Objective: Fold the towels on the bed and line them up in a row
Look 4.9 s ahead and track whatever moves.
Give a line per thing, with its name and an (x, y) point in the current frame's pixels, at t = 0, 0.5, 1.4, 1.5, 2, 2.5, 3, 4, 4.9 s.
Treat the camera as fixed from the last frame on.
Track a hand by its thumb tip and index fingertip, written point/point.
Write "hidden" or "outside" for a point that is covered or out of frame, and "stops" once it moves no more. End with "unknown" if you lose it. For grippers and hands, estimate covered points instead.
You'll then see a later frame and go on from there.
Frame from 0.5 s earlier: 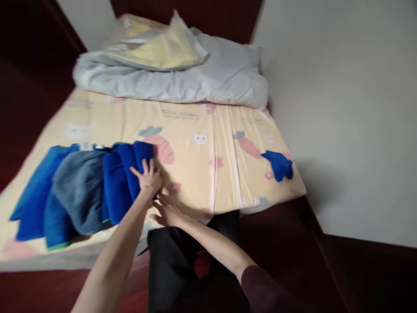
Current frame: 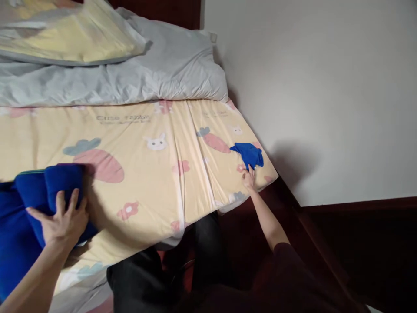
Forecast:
blue towel with white tag: (249, 155) (247, 165) (231, 246) (229, 249) outside outside outside (202, 266) (191, 165)
left hand: (83, 209)/(96, 195) (168, 275)/(175, 257) outside outside unknown
right hand: (244, 176)/(240, 171) (235, 183)/(231, 181) outside/(196, 300) outside/(196, 296) (215, 301)/(223, 289) (244, 282)/(252, 289) (267, 263)/(267, 257) (297, 198)/(299, 197) (256, 163)/(253, 163)

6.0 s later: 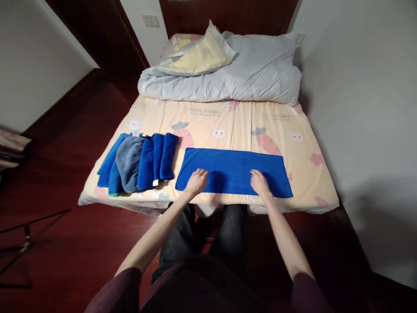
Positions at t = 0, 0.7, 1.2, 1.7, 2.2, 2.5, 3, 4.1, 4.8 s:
left hand: (204, 178)/(208, 176) (216, 176)/(217, 167) (216, 176)/(218, 167) (187, 172)/(188, 164) (221, 167)/(223, 160) (197, 156)/(195, 149) (195, 154)/(192, 147) stops
right hand: (254, 178)/(248, 174) (249, 173)/(246, 167) (278, 176)/(279, 169) (277, 176)/(278, 169) (277, 177)/(278, 169) (277, 177)/(278, 169) (255, 167)/(256, 159) (273, 160)/(277, 155) (277, 188)/(282, 179)

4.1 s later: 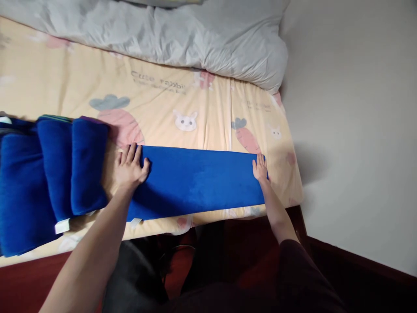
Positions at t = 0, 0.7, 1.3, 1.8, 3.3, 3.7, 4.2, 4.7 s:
blue towel with white tag: (202, 181) (202, 181) (202, 181) (202, 181) (211, 180) (211, 180) (213, 182) (225, 190)
left hand: (149, 159)/(141, 145) (150, 159)/(141, 146) (139, 238)/(129, 218) (139, 236)/(129, 219) (215, 152)/(216, 151) (215, 152)/(215, 149) (214, 149)/(216, 144) (220, 144)/(223, 138)
right hand: (254, 162)/(258, 155) (259, 196)/(263, 185) (258, 196)/(261, 187) (226, 230)/(224, 221) (214, 211)/(213, 210) (215, 211)/(211, 209) (217, 216)/(212, 210) (240, 224)/(235, 222)

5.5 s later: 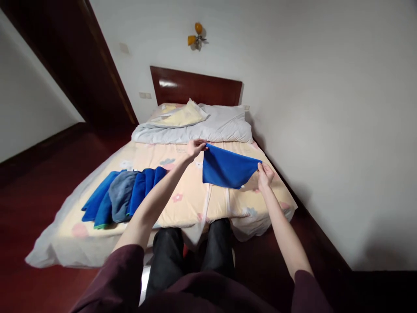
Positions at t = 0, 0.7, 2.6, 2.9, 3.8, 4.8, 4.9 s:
blue towel with white tag: (228, 168) (202, 182) (196, 196) (196, 195) (197, 195) (196, 192) (196, 192)
left hand: (208, 143)/(207, 143) (171, 160)/(171, 158) (174, 219)/(170, 217) (177, 211)/(171, 211) (182, 179)/(180, 179) (191, 179)/(188, 174) (193, 179)/(190, 174)
right hand: (259, 163)/(259, 163) (242, 167)/(244, 165) (216, 212)/(223, 212) (216, 209)/(222, 208) (211, 176)/(213, 177) (204, 179)/(207, 174) (203, 178)/(206, 173)

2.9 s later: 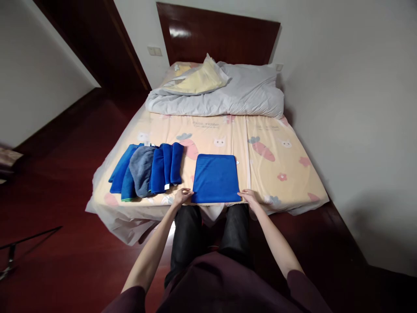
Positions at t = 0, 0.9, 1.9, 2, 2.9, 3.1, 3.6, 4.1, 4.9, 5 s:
left hand: (196, 192)/(190, 191) (200, 158)/(197, 157) (209, 159)/(206, 153) (212, 159)/(208, 153) (215, 187)/(214, 177) (214, 192)/(213, 182) (193, 205)/(192, 196) unknown
right hand: (237, 194)/(242, 194) (231, 157)/(234, 158) (224, 159)/(227, 153) (222, 159)/(225, 153) (224, 184)/(228, 175) (222, 190)/(225, 181) (238, 201)/(237, 193) (238, 202)/(237, 194) (237, 200)/(234, 196) (236, 198)/(233, 195)

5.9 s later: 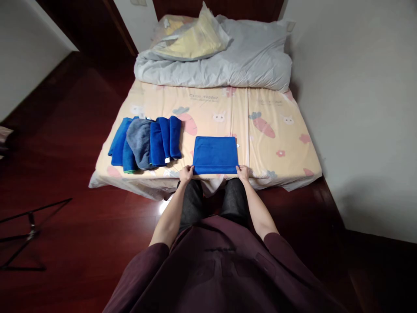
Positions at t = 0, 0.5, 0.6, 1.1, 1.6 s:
left hand: (193, 166)/(193, 168) (194, 166)/(193, 169) (194, 166)/(193, 169) (193, 166)/(192, 166) (201, 175)/(204, 167)
right hand: (237, 166)/(237, 169) (236, 167)/(236, 170) (236, 167)/(236, 170) (238, 167)/(239, 164) (230, 174)/(228, 168)

